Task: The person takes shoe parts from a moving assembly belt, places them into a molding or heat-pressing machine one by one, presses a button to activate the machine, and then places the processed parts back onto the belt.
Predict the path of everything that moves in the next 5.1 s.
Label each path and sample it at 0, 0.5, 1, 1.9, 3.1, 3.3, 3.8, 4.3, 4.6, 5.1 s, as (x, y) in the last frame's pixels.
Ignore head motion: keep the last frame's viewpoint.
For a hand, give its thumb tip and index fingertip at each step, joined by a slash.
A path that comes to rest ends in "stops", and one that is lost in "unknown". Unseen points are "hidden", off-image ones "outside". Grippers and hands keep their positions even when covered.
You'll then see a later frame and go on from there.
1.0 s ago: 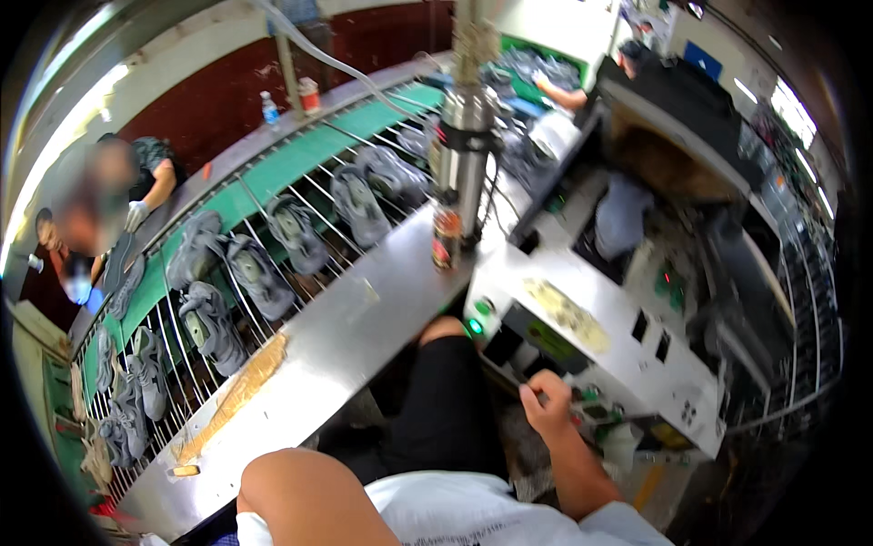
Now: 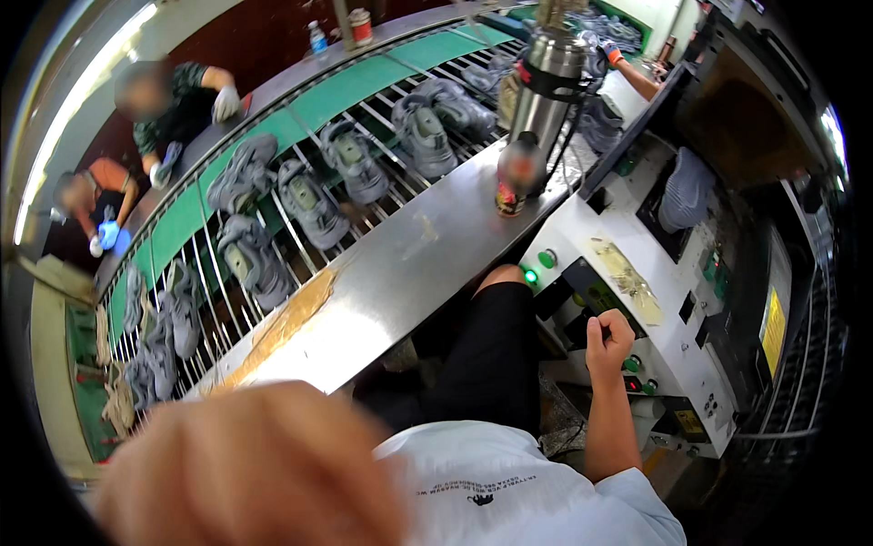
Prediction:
grey sneaker: (685, 191) (685, 191) (685, 191) (685, 199) (257, 379) (246, 362) (210, 288) stops
right hand: (594, 317)/(599, 330) (632, 296)/(638, 309) (667, 233)/(670, 241) (688, 172)/(721, 184) (383, 378)/(364, 358) (478, 313)/(467, 303) (484, 295)/(487, 297) (482, 291)/(486, 294) (486, 291)/(488, 294) (477, 285)/(480, 287)

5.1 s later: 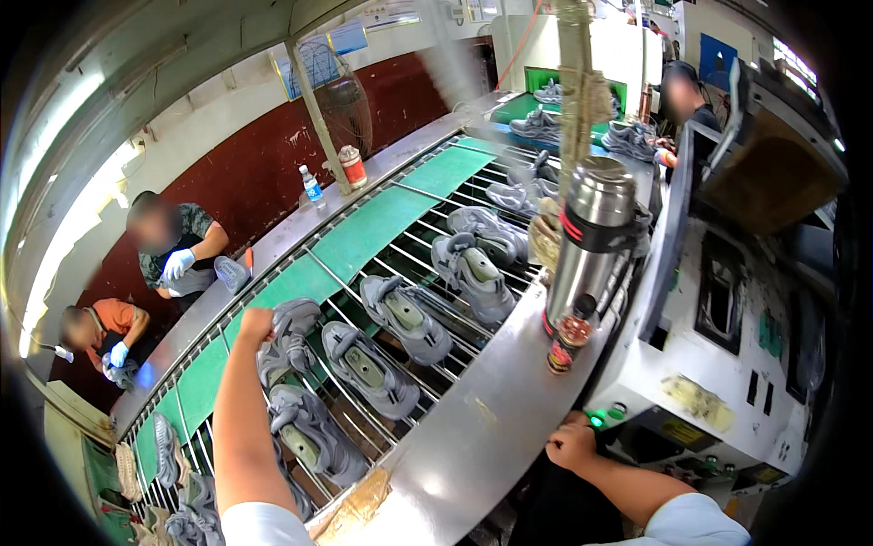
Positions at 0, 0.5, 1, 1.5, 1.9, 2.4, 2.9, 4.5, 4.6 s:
grey sneaker: (289, 337) (281, 332) (279, 338) (280, 328) outside (655, 494) (758, 290) (712, 278) (712, 278)
left hand: (265, 314)/(269, 328) (299, 353)/(289, 367) (302, 350)/(295, 360) (255, 345)/(267, 360) outside (571, 511)/(556, 513) (450, 487)/(446, 497) (519, 491)/(524, 484) (506, 500)/(512, 492)
right hand: (552, 440)/(555, 442) (555, 448)/(557, 449) (561, 446)/(563, 448) (547, 453)/(546, 442) outside/(549, 540) (700, 519)/(694, 467) (774, 267)/(777, 247) (807, 335)/(815, 325) (807, 333)/(816, 323)

